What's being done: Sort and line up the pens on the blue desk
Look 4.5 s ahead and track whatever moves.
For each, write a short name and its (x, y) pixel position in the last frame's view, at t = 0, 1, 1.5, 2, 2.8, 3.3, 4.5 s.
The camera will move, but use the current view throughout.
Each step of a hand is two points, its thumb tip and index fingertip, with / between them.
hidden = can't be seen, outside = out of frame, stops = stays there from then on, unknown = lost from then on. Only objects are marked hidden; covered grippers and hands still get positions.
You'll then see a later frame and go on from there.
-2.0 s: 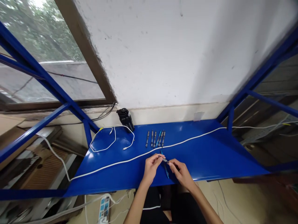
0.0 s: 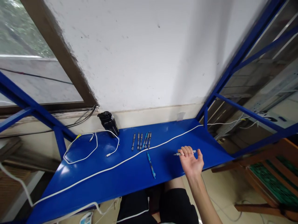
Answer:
dark pen with grey grip: (185, 153) (180, 153) (158, 161) (149, 170) stops
dark pen with grey grip: (134, 142) (134, 142) (133, 140) (133, 154) (151, 158) (148, 160) (150, 161)
right hand: (196, 148)/(195, 156) (190, 148)/(188, 154) (157, 171)/(154, 162) (149, 174)/(145, 162) (152, 166)/(149, 158) (154, 165)/(150, 161) (154, 165)/(152, 165)

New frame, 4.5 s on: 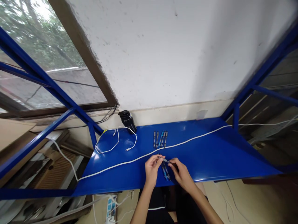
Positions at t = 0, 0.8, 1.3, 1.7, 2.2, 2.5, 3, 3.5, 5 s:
dark pen with grey grip: (166, 161) (163, 159) (163, 159) (167, 160) (168, 160) (168, 160) (167, 161) (167, 161) (214, 160)
left hand: (162, 158)/(162, 157) (149, 154)/(150, 152) (152, 154)/(154, 152) (164, 158)/(163, 157) (164, 158)/(165, 157) (164, 158)/(165, 157) (164, 158)/(165, 157) (163, 158)/(164, 157) (161, 158)/(165, 161)
right hand: (171, 165)/(169, 165) (171, 164)/(168, 161) (172, 164)/(168, 161) (171, 164)/(172, 163) (171, 164)/(169, 163) (171, 164)/(168, 164) (171, 164)/(169, 166) (170, 165)/(170, 168) (231, 157)/(228, 167)

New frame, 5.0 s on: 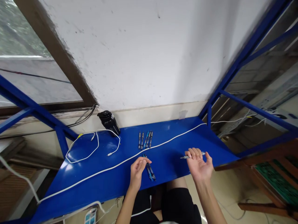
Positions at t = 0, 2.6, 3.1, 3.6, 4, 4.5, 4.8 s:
dark pen with grey grip: (192, 156) (146, 158) stops
dark pen with grey grip: (139, 140) (148, 162) (144, 166) (142, 170) (137, 168) (138, 168) (141, 169)
left hand: (145, 160)/(149, 162) (152, 165)/(153, 166) (148, 168)/(149, 161) (146, 171)/(148, 166) (138, 168)/(141, 164) (138, 167)/(142, 164) (143, 171)/(148, 170)

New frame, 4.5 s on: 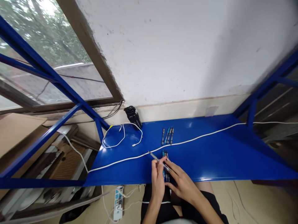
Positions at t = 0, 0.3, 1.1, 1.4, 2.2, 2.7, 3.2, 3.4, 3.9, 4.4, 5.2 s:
dark pen with grey grip: (167, 155) (167, 155) (169, 156) (168, 155) hidden hidden (171, 168) stops
dark pen with grey grip: (160, 162) (164, 164) (186, 153) (190, 152) (187, 159) (185, 157) stops
left hand: (161, 162)/(164, 159) (167, 167)/(171, 167) (168, 163)/(174, 157) (167, 162)/(172, 155) (183, 154)/(182, 157) (184, 158)/(187, 157) (181, 158)/(186, 155) (180, 156)/(186, 153) (181, 156)/(183, 153) (184, 158)/(182, 152) (181, 156)/(179, 157)
right hand: (167, 182)/(164, 164) (169, 183)/(168, 164) (191, 158)/(186, 162) (195, 154)/(189, 159) (191, 165)/(187, 163) (188, 162)/(184, 160) (187, 162)/(182, 159) (186, 163)/(184, 163) (185, 164)/(184, 162) (186, 163)/(183, 160) (186, 162)/(183, 159)

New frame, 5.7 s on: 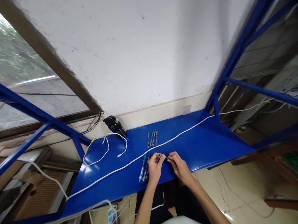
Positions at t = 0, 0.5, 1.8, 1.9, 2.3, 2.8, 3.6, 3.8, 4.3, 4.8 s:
dark pen with grey grip: (167, 157) (167, 155) (161, 153) (160, 154) (160, 154) (165, 156) stops
left hand: (164, 155)/(164, 156) (162, 155)/(163, 153) (150, 152)/(152, 150) (148, 152)/(149, 150) (147, 152)/(148, 149) (155, 152)/(156, 148) (161, 154)/(162, 152) (167, 157)/(167, 156) stops

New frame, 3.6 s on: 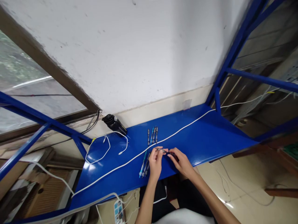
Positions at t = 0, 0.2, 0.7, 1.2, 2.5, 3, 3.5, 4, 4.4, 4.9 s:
light blue pen: (143, 164) (143, 164) (143, 164) (143, 164) (143, 164) (143, 164) (143, 164) (146, 157) (149, 152) (149, 158)
dark pen with grey grip: (146, 165) (146, 165) (146, 165) (146, 165) (146, 165) (146, 165) (146, 165) (149, 156) (151, 150) (151, 157)
dark pen with grey grip: (148, 168) (148, 168) (148, 168) (148, 168) (148, 168) (148, 168) (148, 168) (151, 156) stops
dark pen with grey grip: (167, 152) (168, 153) (167, 153) (167, 153) (166, 154) (170, 161) (168, 163) (187, 145) (193, 140) (187, 145)
left hand: (161, 150)/(162, 148) (168, 153)/(168, 151) (167, 153)/(167, 152) (167, 152)/(167, 151) (165, 152)/(167, 152) (167, 159)/(170, 160) (170, 164)/(174, 160) (152, 167)/(155, 157) (160, 166)/(155, 154) (158, 166)/(155, 153)
right hand: (170, 156)/(168, 154) (171, 156)/(171, 155) (171, 156)/(169, 156) (170, 157)/(168, 153) (170, 155)/(172, 162) (177, 159)/(176, 163) (177, 152)/(174, 157) (195, 134)/(196, 144) (202, 133)/(204, 142) (196, 133)/(195, 140)

